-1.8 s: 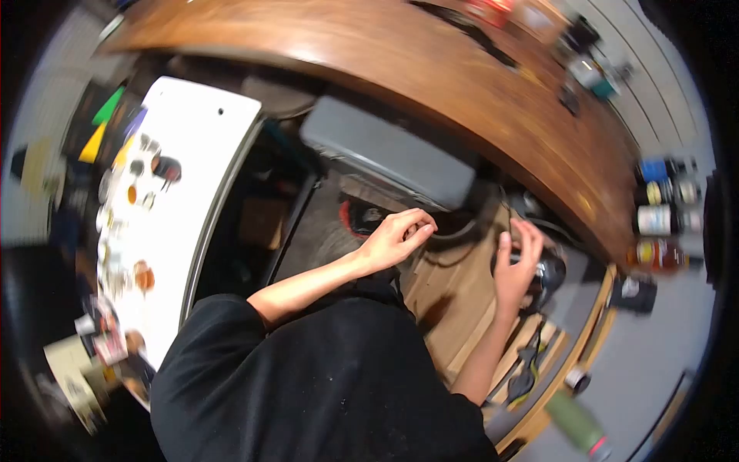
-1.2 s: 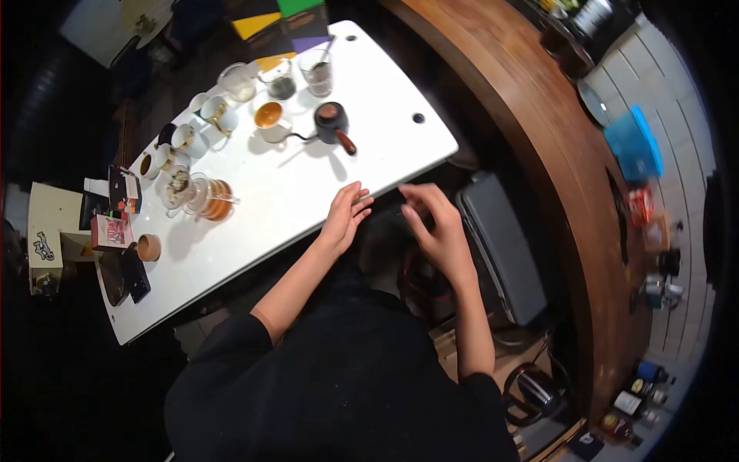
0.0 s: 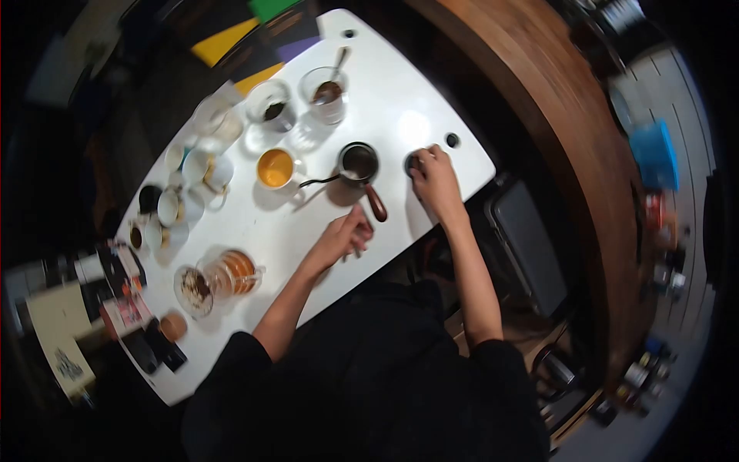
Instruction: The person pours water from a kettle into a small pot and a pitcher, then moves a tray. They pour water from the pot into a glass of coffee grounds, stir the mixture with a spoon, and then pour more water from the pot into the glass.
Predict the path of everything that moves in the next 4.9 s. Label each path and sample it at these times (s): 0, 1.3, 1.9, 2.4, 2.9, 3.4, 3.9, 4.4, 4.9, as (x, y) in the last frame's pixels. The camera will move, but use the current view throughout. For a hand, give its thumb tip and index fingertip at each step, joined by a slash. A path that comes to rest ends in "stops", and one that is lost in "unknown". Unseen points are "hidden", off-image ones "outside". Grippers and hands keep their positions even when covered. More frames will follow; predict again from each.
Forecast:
steel and black electric kettle: (555, 370) (555, 370) (559, 367) (563, 377) (565, 367) (533, 294) (474, 230) (460, 215) (452, 210)
left hand: (356, 207)/(369, 230) (558, 410)/(534, 404) (563, 415)/(541, 409) (568, 395)/(544, 393) (554, 368)/(538, 371) (465, 304)/(463, 315) (374, 211)/(370, 207) (372, 224)/(368, 214) (316, 219)/(321, 225)
right hand: (416, 171)/(418, 158) (553, 404)/(551, 396) (552, 389)/(552, 388) (554, 400)/(554, 399) (556, 404)/(557, 403) (555, 347)/(557, 342) (518, 280)/(519, 270) (508, 259)/(509, 241) (494, 246)/(502, 241)

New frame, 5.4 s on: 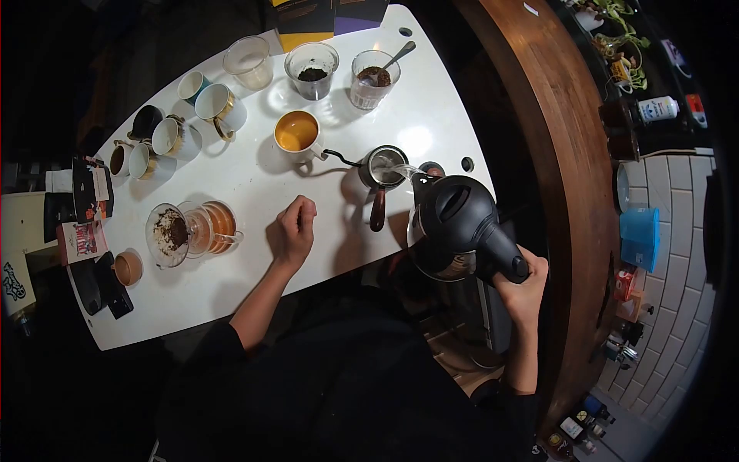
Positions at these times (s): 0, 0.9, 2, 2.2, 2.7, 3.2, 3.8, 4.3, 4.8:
right hand: (497, 274)/(505, 270) (497, 284)/(503, 261) (500, 279)/(507, 258) (499, 276)/(508, 255) (498, 274)/(509, 250) (499, 267)/(506, 257) (501, 263)/(502, 257) (501, 260)/(500, 254) (506, 275)/(505, 269)

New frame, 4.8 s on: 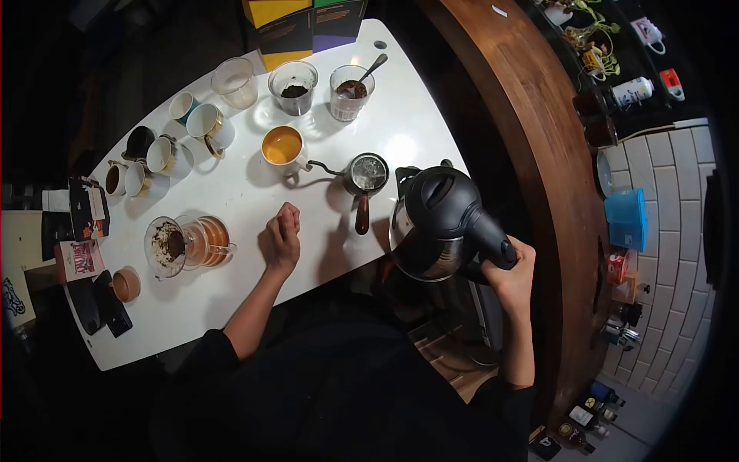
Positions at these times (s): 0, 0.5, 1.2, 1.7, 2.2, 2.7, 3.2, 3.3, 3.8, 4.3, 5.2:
steel and black electric kettle: (440, 223) (474, 273) outside outside outside outside outside stops
left hand: (286, 208)/(292, 225) (324, 230)/(325, 244) (445, 437)/(430, 428) outside outside/(430, 459) (448, 461)/(432, 459) (450, 461)/(434, 458) (450, 460)/(433, 457) (447, 453)/(430, 452) (446, 448)/(429, 448) (448, 445)/(430, 446)
right hand: (487, 261)/(486, 256) (498, 330)/(501, 325) outside outside outside outside outside outside outside outside outside

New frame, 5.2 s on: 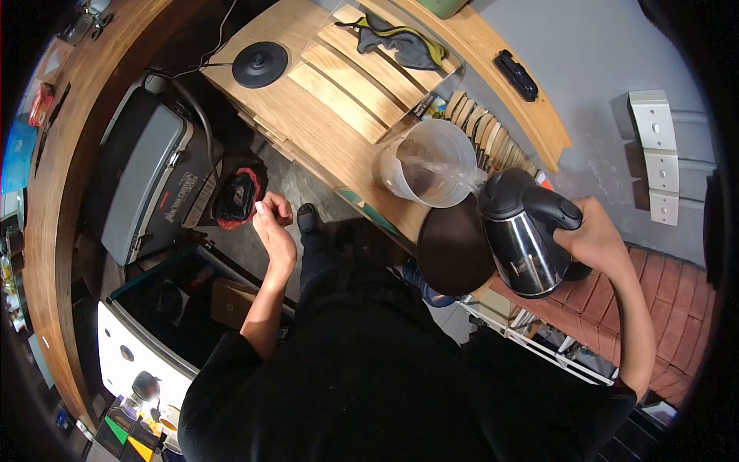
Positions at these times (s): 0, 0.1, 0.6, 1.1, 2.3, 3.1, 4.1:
right hand: (560, 233)/(566, 215) (559, 232)/(565, 214) (556, 222)/(560, 210) (558, 223)/(557, 221) (569, 223)/(578, 206) (572, 222)/(581, 200) (568, 208)/(577, 186)

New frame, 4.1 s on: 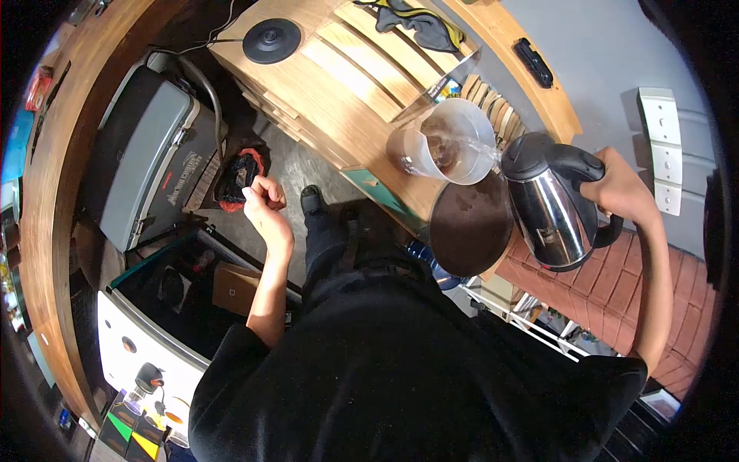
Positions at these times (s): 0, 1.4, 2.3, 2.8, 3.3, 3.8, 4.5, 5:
steel and black electric kettle: (552, 201) (541, 185) (537, 180) (535, 175) (537, 173) (525, 200) (514, 225) (358, 153)
left hand: (242, 187)/(274, 198) (230, 181)/(263, 193) (226, 182)/(257, 193) unknown
right hand: (589, 187)/(596, 168) (573, 167)/(575, 144) (566, 160)/(568, 137) (563, 151)/(568, 134) (567, 152)/(571, 130) (565, 204)/(566, 205) (548, 265)/(564, 248) (420, 200)/(423, 197)

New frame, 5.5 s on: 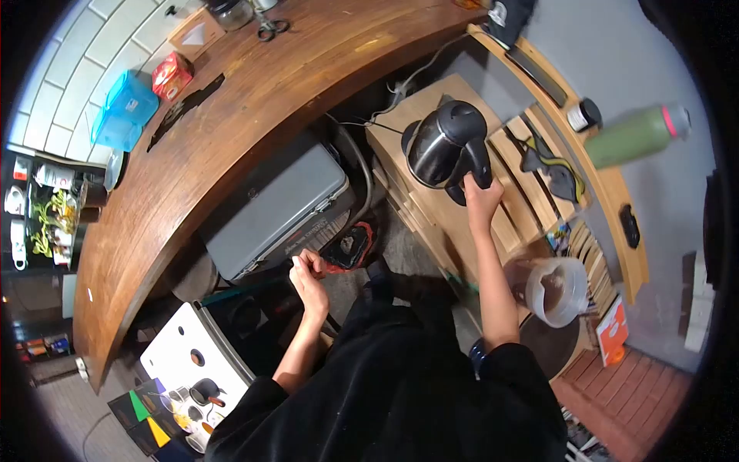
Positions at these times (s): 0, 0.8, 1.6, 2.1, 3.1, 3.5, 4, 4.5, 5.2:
steel and black electric kettle: (447, 144) (433, 124) (436, 129) stops
round dark brown tray: (551, 344) (551, 344) (551, 344) (551, 344) (540, 346) (534, 363) (555, 397) (603, 369) (630, 340)
left hand: (292, 255)/(315, 272) (291, 236)/(313, 254) (312, 215)/(331, 235) (453, 267)/(445, 283) (507, 347)/(505, 335) (501, 369)/(494, 354) (521, 400)/(518, 398) (554, 392)/(546, 398) (566, 381)/(559, 388)
right hand: (470, 174)/(470, 171) (456, 142)/(458, 146) (474, 169)/(492, 161) (474, 314)/(480, 309) (544, 382)/(545, 383) (538, 398)/(538, 395) (566, 430)/(566, 422) (648, 384)/(645, 376) (691, 340)/(693, 330)

